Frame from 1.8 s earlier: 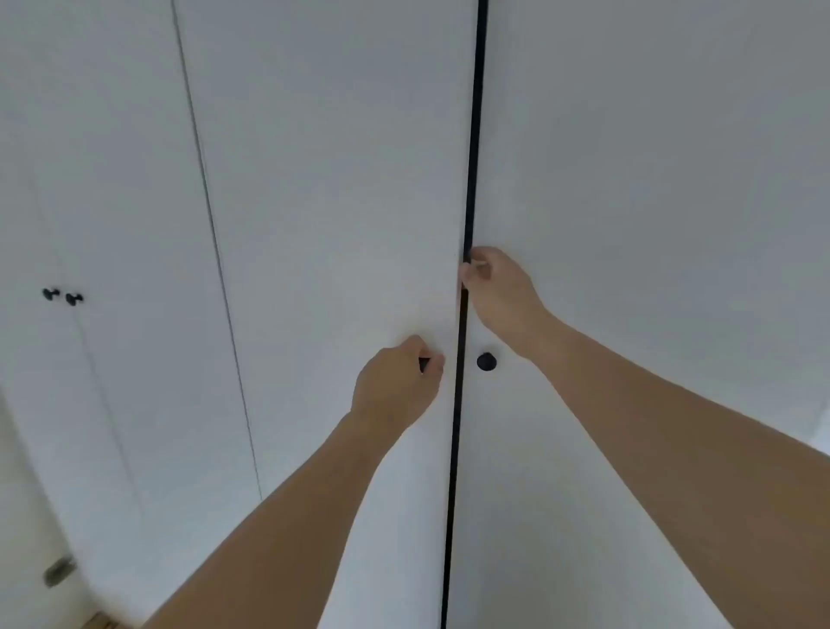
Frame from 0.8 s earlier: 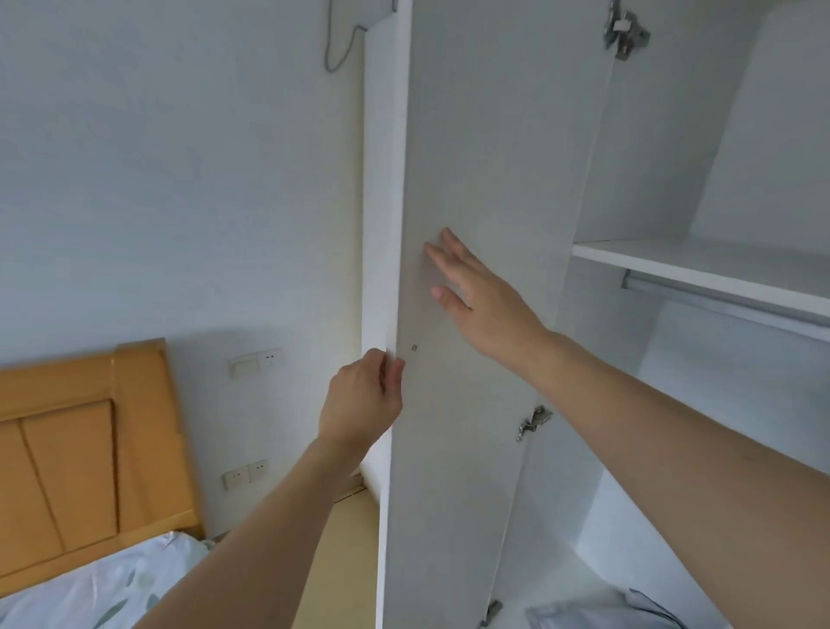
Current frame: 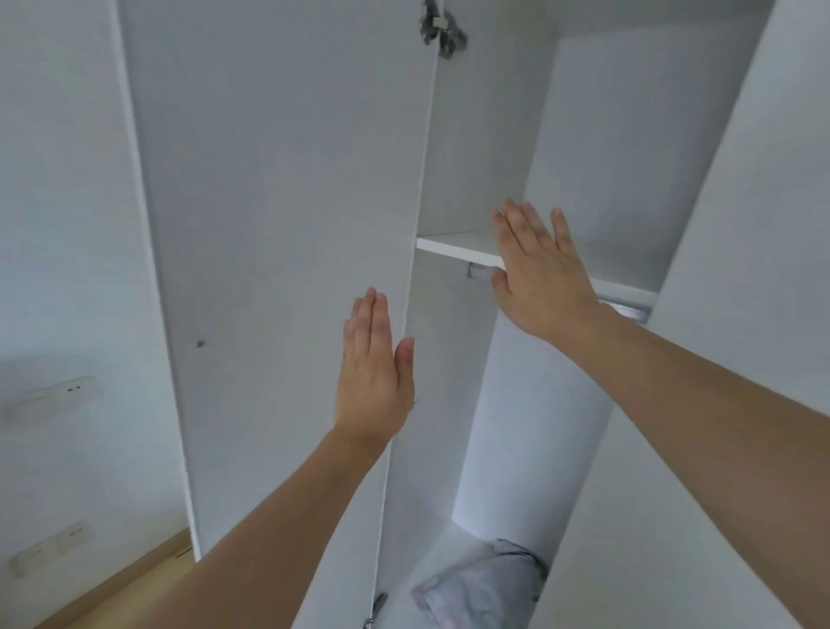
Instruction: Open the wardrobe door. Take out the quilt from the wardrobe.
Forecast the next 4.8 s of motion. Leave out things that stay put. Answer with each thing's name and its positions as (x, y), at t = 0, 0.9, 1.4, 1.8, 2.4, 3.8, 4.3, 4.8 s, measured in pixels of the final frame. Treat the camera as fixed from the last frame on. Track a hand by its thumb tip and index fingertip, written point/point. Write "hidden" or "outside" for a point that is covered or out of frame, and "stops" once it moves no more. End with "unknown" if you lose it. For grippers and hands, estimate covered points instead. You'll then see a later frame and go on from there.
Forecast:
white wardrobe door with black knob: (739, 324) (811, 336) outside outside outside hidden hidden hidden
floral pillow-like quilt: (482, 590) (482, 590) (482, 590) (482, 590) (482, 590) (482, 590) outside outside
left hand: (405, 338)/(380, 299) (624, 397)/(606, 414) outside/(691, 624) unknown
right hand: (496, 265)/(501, 209) (673, 273)/(678, 281) outside unknown

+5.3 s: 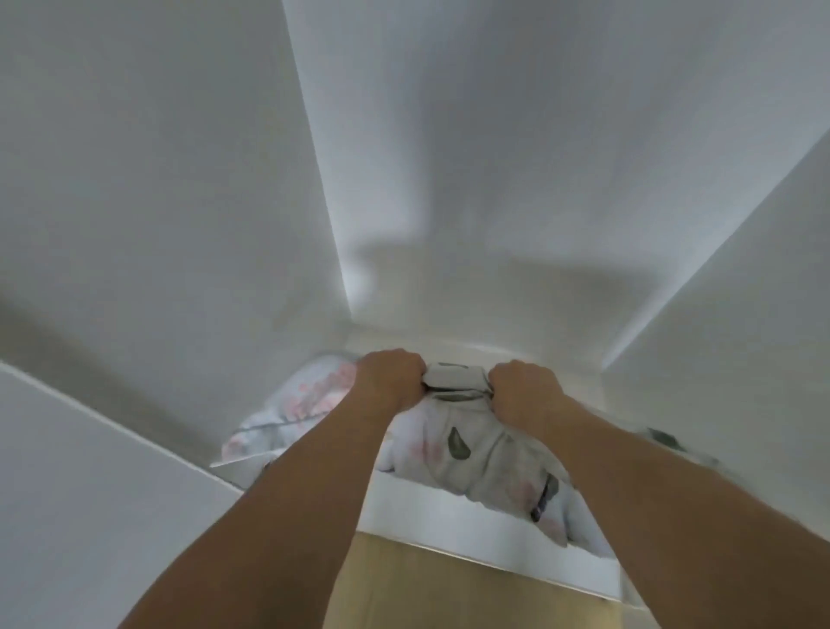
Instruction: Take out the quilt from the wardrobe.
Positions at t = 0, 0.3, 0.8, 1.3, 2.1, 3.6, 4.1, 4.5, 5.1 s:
floral pillow-like quilt: (480, 441) (538, 376) hidden hidden hidden hidden hidden hidden hidden
left hand: (425, 377)/(416, 380) (327, 249)/(285, 280) unknown
right hand: (498, 384)/(496, 384) (591, 228)/(570, 246) unknown

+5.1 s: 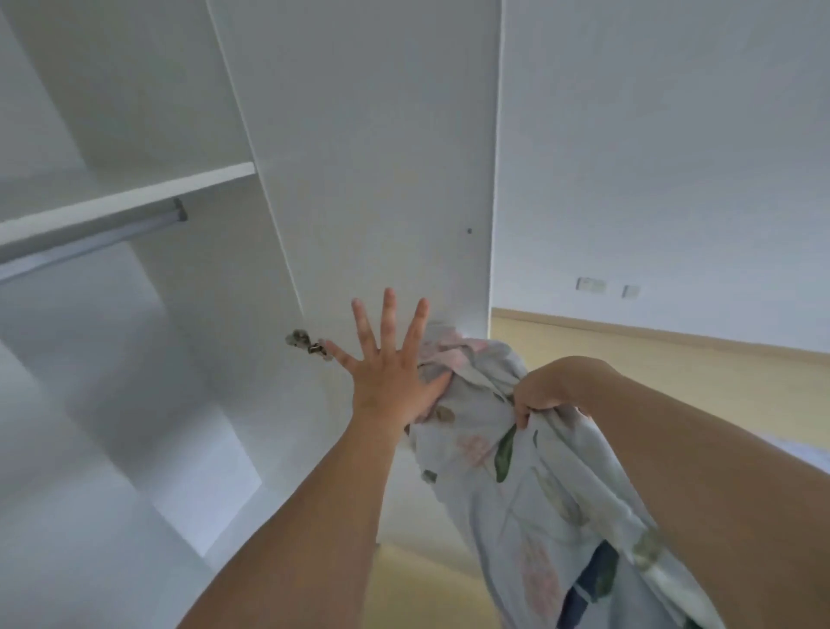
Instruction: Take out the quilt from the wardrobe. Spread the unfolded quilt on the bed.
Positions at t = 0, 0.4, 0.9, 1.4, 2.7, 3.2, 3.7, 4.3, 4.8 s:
white wardrobe door with black knob: (389, 246) (389, 246) (386, 237) (333, 301) (188, 312) (198, 296) (198, 296) hidden hidden
floral pillow-like quilt: (538, 493) (676, 454) (670, 441) (530, 511) (308, 488) (316, 477) outside hidden hidden
left hand: (457, 362)/(416, 300) (546, 350)/(532, 275) (503, 343)/(489, 314) (405, 417)/(394, 407) (169, 462)/(147, 414) (248, 517)/(224, 505) outside unknown
right hand: (522, 424)/(528, 410) (651, 415)/(653, 415) (638, 418)/(641, 415) (531, 448)/(539, 443) (332, 467)/(339, 441) (307, 467)/(303, 454) outside unknown

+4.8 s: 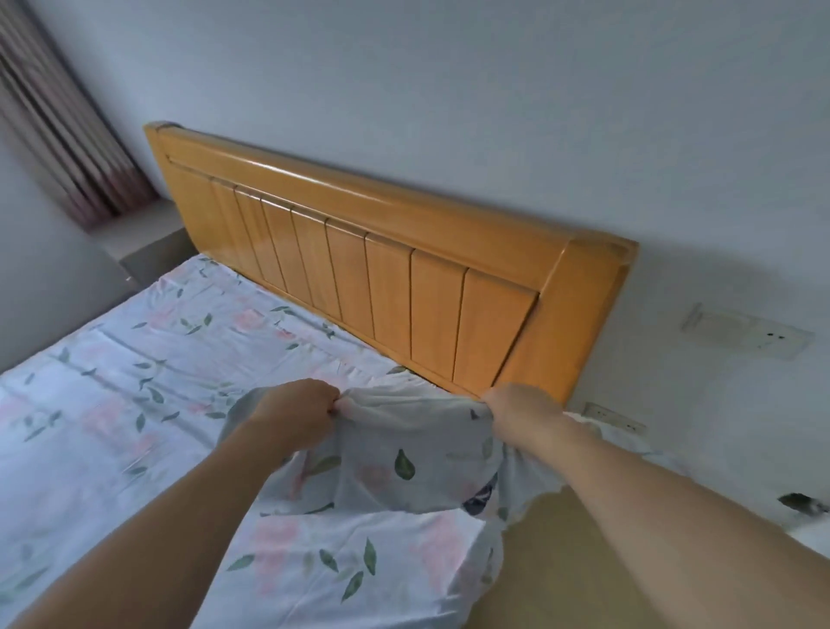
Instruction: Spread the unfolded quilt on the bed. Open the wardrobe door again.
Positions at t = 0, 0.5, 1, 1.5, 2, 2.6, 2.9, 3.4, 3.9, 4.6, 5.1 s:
floral pillow-like quilt: (409, 454) (300, 438) (321, 353) (331, 432) (329, 471) (340, 456) (340, 456) (340, 456) hidden hidden hidden
left hand: (325, 405)/(331, 411) (245, 394)/(250, 398) (278, 324)/(280, 319) (275, 443)/(284, 432) (275, 486)/(279, 462) (298, 478)/(281, 458) (310, 422)/(294, 396) (488, 342)/(481, 286) outside unknown
right hand: (506, 407)/(497, 421) (411, 408)/(401, 412) (393, 343)/(391, 352) (349, 497)/(352, 498) (334, 558)/(340, 522) (355, 526)/(360, 506) (381, 463)/(380, 439) (555, 401)/(565, 348) outside unknown

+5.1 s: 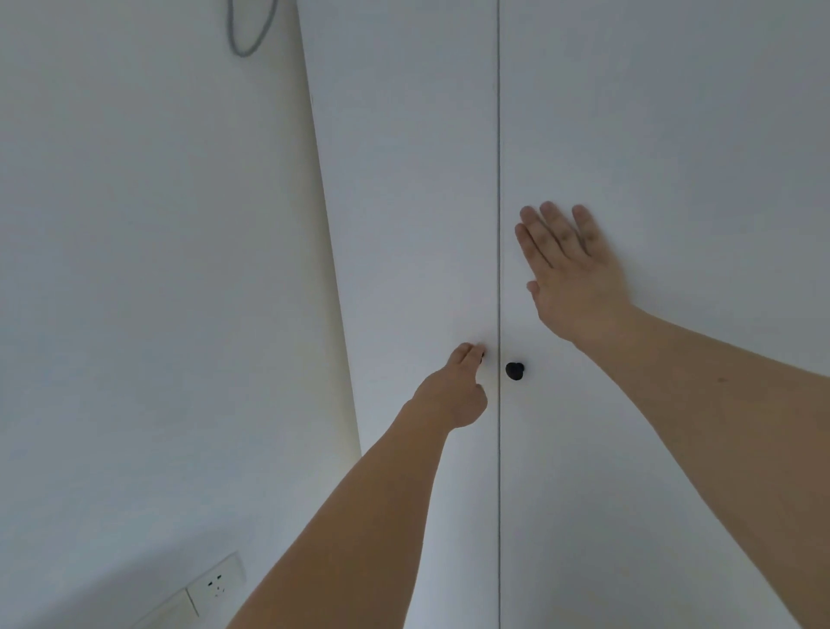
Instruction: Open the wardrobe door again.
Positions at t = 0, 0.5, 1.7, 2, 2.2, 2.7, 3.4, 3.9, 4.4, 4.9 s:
white wardrobe door with black knob: (415, 298) (391, 305) (278, 361) (245, 358) (227, 345) (229, 332) (224, 303) stops
white wardrobe door with black knob: (661, 285) (661, 285) (661, 285) (661, 285) (661, 285) (661, 285) (661, 285) (661, 285) (556, 386) (527, 386)
left hand: (473, 383)/(482, 346) (464, 364)/(429, 376) (282, 403)/(267, 349) (203, 401)/(179, 346) (152, 393)/(125, 338) (120, 374)/(104, 331) (256, 326)/(230, 291) (453, 318)/(442, 282) (491, 311)/(501, 285) (473, 324)/(462, 349)
right hand: (526, 275)/(524, 216) (460, 287)/(448, 221) (267, 307)/(227, 233) (179, 294)/(129, 242) (143, 285)/(86, 243) (124, 282)/(73, 247) (311, 215)/(283, 159) (455, 202)/(442, 151) (492, 207)/(506, 174) (468, 199)/(499, 186)

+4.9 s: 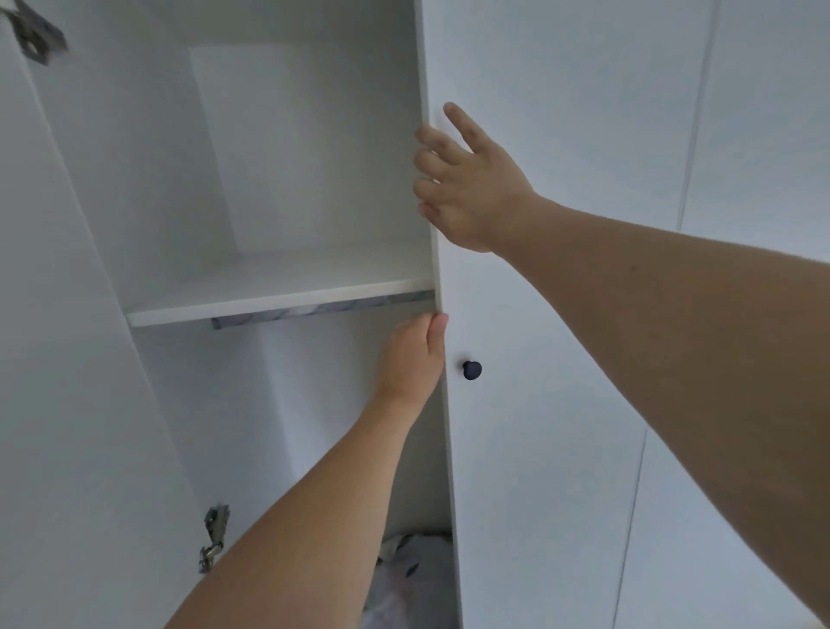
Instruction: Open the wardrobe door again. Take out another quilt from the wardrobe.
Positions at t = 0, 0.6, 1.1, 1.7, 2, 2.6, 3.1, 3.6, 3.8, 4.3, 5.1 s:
white wardrobe door with black knob: (551, 337) (624, 397) (757, 392) outside outside outside outside outside outside hidden hidden
floral pillow-like quilt: (415, 584) (415, 584) (415, 584) (415, 584) (415, 584) (415, 584) (415, 584) (415, 584) (415, 584) (455, 600) (455, 600)
left hand: (436, 315)/(435, 344) (568, 364)/(540, 403) (828, 416)/(690, 313) outside outside (747, 394)/(688, 326) (496, 421)/(472, 387) (449, 545)/(433, 512) (443, 609)/(432, 568) outside/(436, 600) outside/(433, 603)
right hand: (431, 183)/(438, 172) (558, 187)/(583, 162) (821, 166)/outside outside outside outside (541, 391)/(545, 352) (480, 539)/(481, 504) (468, 597)/(471, 557) outside/(469, 601) (458, 626)/(466, 594)

